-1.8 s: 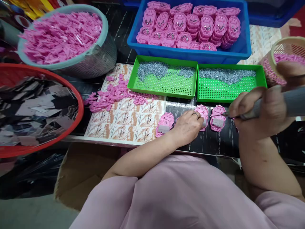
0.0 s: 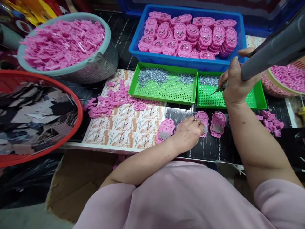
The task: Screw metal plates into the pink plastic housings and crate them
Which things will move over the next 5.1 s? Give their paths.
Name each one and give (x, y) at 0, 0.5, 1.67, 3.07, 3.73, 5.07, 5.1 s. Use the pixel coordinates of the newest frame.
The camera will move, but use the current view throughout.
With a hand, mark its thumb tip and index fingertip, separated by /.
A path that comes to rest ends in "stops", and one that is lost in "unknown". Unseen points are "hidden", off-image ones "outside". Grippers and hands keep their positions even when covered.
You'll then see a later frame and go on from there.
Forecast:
grey electric screwdriver: (263, 59) hidden (267, 58) (277, 138) (270, 140) (271, 56) (269, 55)
left hand: (201, 131)/(200, 129) (201, 131)/(200, 129) (202, 132)/(200, 129) (205, 133)/(202, 130) (205, 133)/(200, 131) (205, 138)/(204, 131) (205, 138)/(204, 131)

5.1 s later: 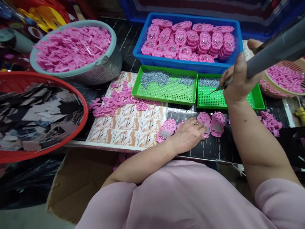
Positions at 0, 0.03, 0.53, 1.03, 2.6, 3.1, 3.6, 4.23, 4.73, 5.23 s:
grey electric screwdriver: (264, 58) (263, 57) (247, 55) (259, 113) hidden hidden (276, 94) (254, 68) (250, 88) (244, 118)
pink plastic housing with black plate: (180, 126) (180, 126) (180, 126) (180, 126) (183, 134) (183, 132) (195, 121) stops
left hand: (205, 138)/(204, 131) (205, 138)/(204, 131) (204, 136)/(204, 131) (200, 134)/(207, 128) (178, 141)/(178, 134) (181, 141)/(180, 136) (193, 129)/(190, 127) stops
right hand: (238, 53)/(241, 45) (236, 54)/(241, 46) (222, 56)/(230, 54) (238, 105)/(247, 91) unknown

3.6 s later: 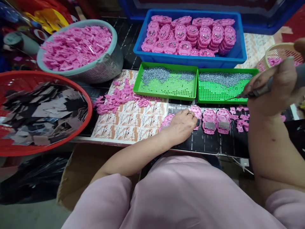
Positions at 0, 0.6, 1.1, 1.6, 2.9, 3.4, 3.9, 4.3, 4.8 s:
grey electric screwdriver: (276, 83) (253, 59) (249, 77) (242, 105) (261, 60) (252, 81) (237, 114) (241, 112) (263, 58)
right hand: (279, 60)/(292, 51) (236, 55)/(240, 51) unknown

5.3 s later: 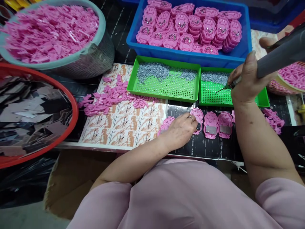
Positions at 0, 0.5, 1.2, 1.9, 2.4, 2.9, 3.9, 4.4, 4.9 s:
grey electric screwdriver: (271, 61) (251, 125) (245, 128) (280, 56) (268, 57) (244, 117) (256, 116) (257, 136) (250, 117)
left hand: (196, 128)/(195, 125) (197, 133)/(194, 122) (197, 132)/(194, 123) (198, 134)/(197, 122) (197, 134)/(201, 125) (197, 134)/(203, 124) (199, 125)/(196, 123) (200, 126)/(195, 126) (197, 132)/(197, 119)
right hand: (252, 49)/(261, 47) (234, 116)/(244, 94) (214, 123)/(221, 108) (260, 45)/(268, 43) (254, 46)/(260, 46) (226, 111)/(232, 92) (263, 104)/(238, 101) (265, 129)/(260, 108) (223, 106)/(230, 94)

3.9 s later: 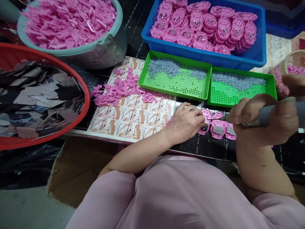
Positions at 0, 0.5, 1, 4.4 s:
grey electric screwdriver: (279, 114) (284, 132) (272, 115) outside
pink plastic housing with grey plate: (171, 121) (171, 121) (171, 121) (192, 117)
left hand: (207, 124)/(203, 122) (207, 125)/(202, 124) (204, 131)/(204, 118) (192, 125)/(191, 120)
right hand: (290, 103)/(260, 99) (292, 125)/(291, 104) (243, 103)/(252, 91) (300, 61)/outside

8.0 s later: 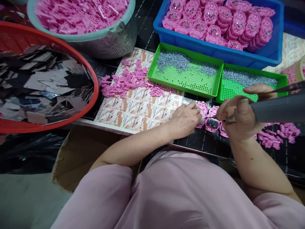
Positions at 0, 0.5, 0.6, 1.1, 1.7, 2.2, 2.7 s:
grey electric screwdriver: (272, 109) outside outside (296, 50) (273, 120) (271, 120) outside

